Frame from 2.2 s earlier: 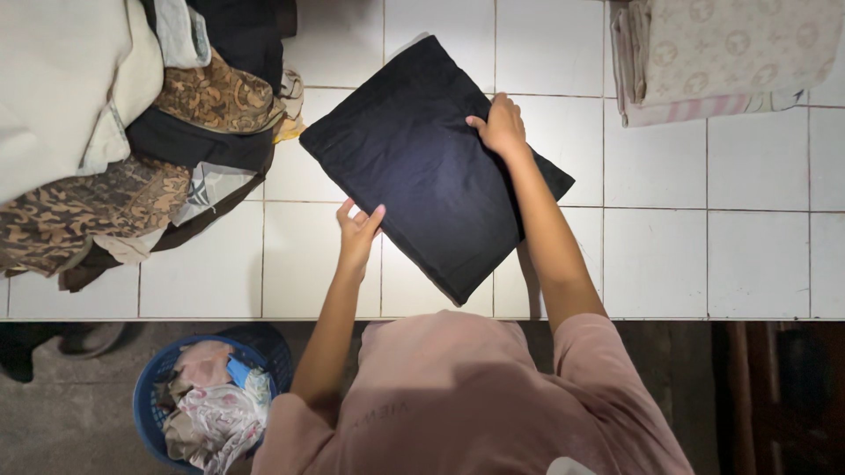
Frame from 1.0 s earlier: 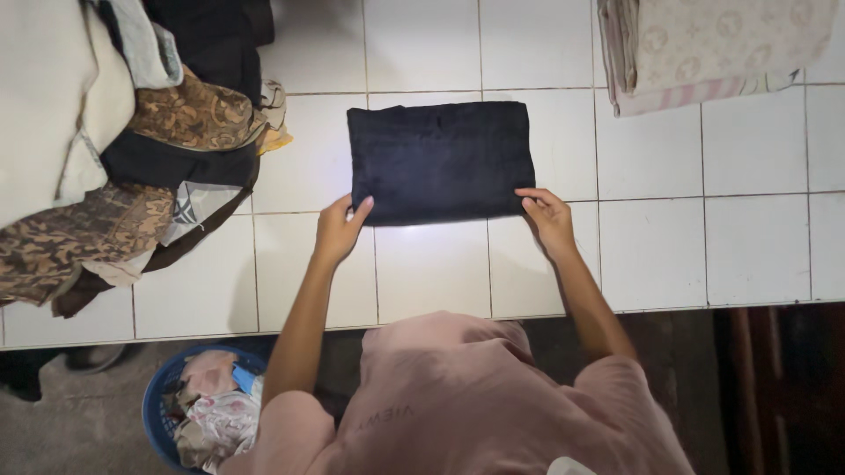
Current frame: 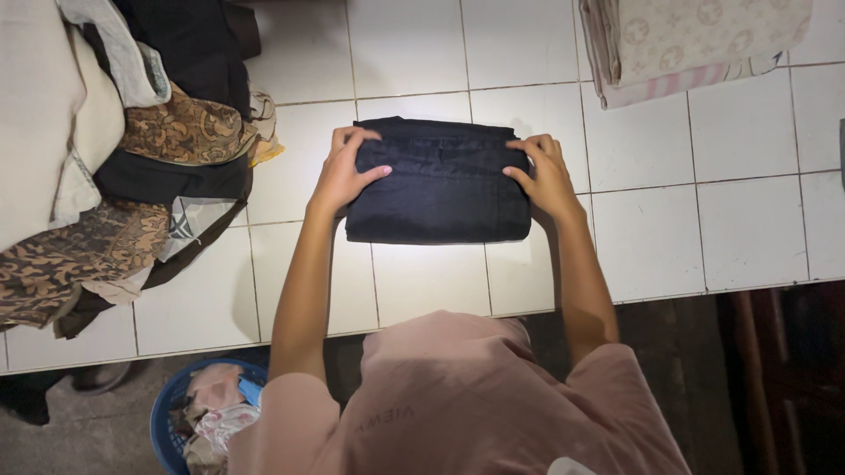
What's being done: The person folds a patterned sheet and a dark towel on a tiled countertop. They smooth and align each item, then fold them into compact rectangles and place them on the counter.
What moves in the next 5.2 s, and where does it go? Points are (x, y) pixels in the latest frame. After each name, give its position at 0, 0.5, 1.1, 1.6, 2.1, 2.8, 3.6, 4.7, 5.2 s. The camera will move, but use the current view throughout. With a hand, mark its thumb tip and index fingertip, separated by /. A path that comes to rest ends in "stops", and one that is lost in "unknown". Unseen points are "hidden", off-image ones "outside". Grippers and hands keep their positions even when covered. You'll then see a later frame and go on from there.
dark navy towel: (438, 181) (441, 173) (441, 166) (439, 160) (434, 159) (430, 161) (507, 206) (622, 166) (732, 190)
left hand: (388, 168)/(370, 133) (385, 131)/(370, 123) (381, 116)/(370, 113) (381, 114)/(355, 96) (436, 163)/(415, 119) (378, 145)/(345, 120) (436, 186)/(447, 186) (560, 139)/(551, 102) (512, 162)/(484, 118)
right hand: (506, 173)/(513, 147) (501, 150)/(512, 140) (506, 129)/(514, 120) (504, 129)/(511, 109) (499, 128)/(500, 107) (479, 148)/(497, 121) (594, 212)/(598, 209) (575, 116)/(588, 90) (513, 155)/(517, 126)

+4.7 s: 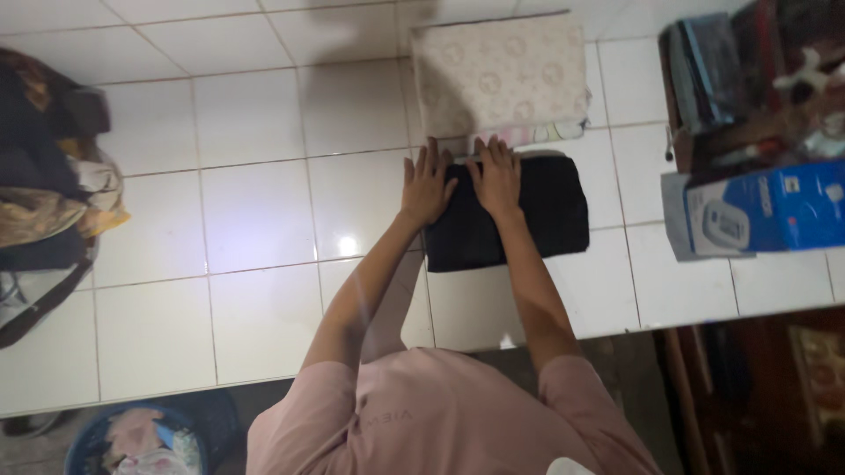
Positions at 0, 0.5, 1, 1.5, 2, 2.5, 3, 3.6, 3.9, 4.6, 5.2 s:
dark navy towel: (506, 211) (590, 230) stops
white cloth with faint blue print: outside outside outside outside (13, 294) (358, 273) (378, 236) (306, 219) (320, 253) (314, 272) (338, 251)
left hand: (458, 182)/(447, 148) (401, 207)/(370, 165) (243, 251)/(179, 230) (74, 266)/(19, 267) (230, 288)/(194, 293) (303, 220)/(303, 207) (288, 178)/(286, 164) (94, 210)/(104, 200) (184, 324)/(197, 303) (173, 326)/(158, 299) (337, 338)/(345, 314)
right hand: (470, 161)/(480, 137) (402, 200)/(406, 172) (272, 258)/(261, 235) (86, 296)/(25, 276) (139, 236)/(142, 214) (428, 230)/(413, 208) (496, 200)/(499, 189) (572, 213)/(567, 206) (484, 306)/(476, 296) (414, 313)/(426, 294) (376, 182)/(358, 171)

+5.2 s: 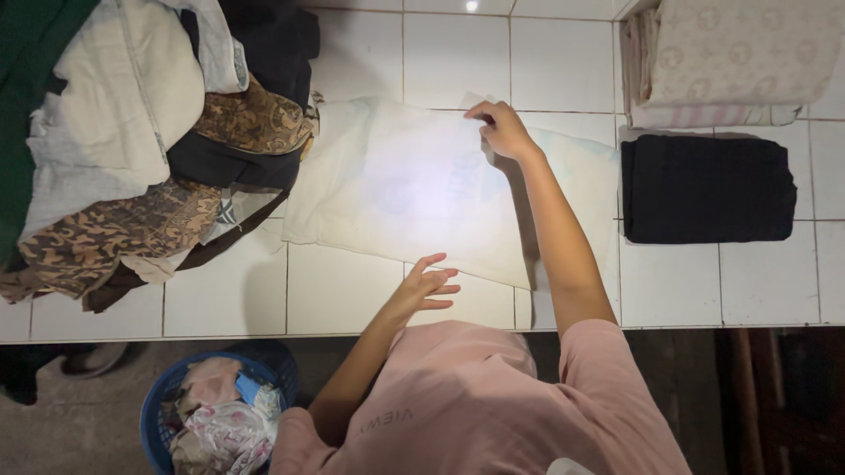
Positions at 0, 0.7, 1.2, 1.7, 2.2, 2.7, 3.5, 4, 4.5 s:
white cloth with faint blue print: (449, 191) (452, 203) (472, 174) (487, 195) (469, 160) (470, 176) (478, 158) (451, 173) (452, 171)
left hand: (442, 274)/(443, 256) (431, 217)/(421, 199) (380, 157)/(374, 136) (354, 158)/(347, 155) (392, 88)/(390, 82) (392, 202)/(393, 195) (451, 248)/(468, 240) (428, 253)/(419, 238) (442, 252)/(455, 247)
right hand: (484, 131)/(468, 118) (492, 169)/(477, 162) (577, 165)/(587, 124) (625, 179)/(638, 168) (555, 93)/(559, 89) (547, 209)/(546, 200) (478, 59)/(474, 35) (512, 168)/(526, 152) (519, 173)/(535, 168)

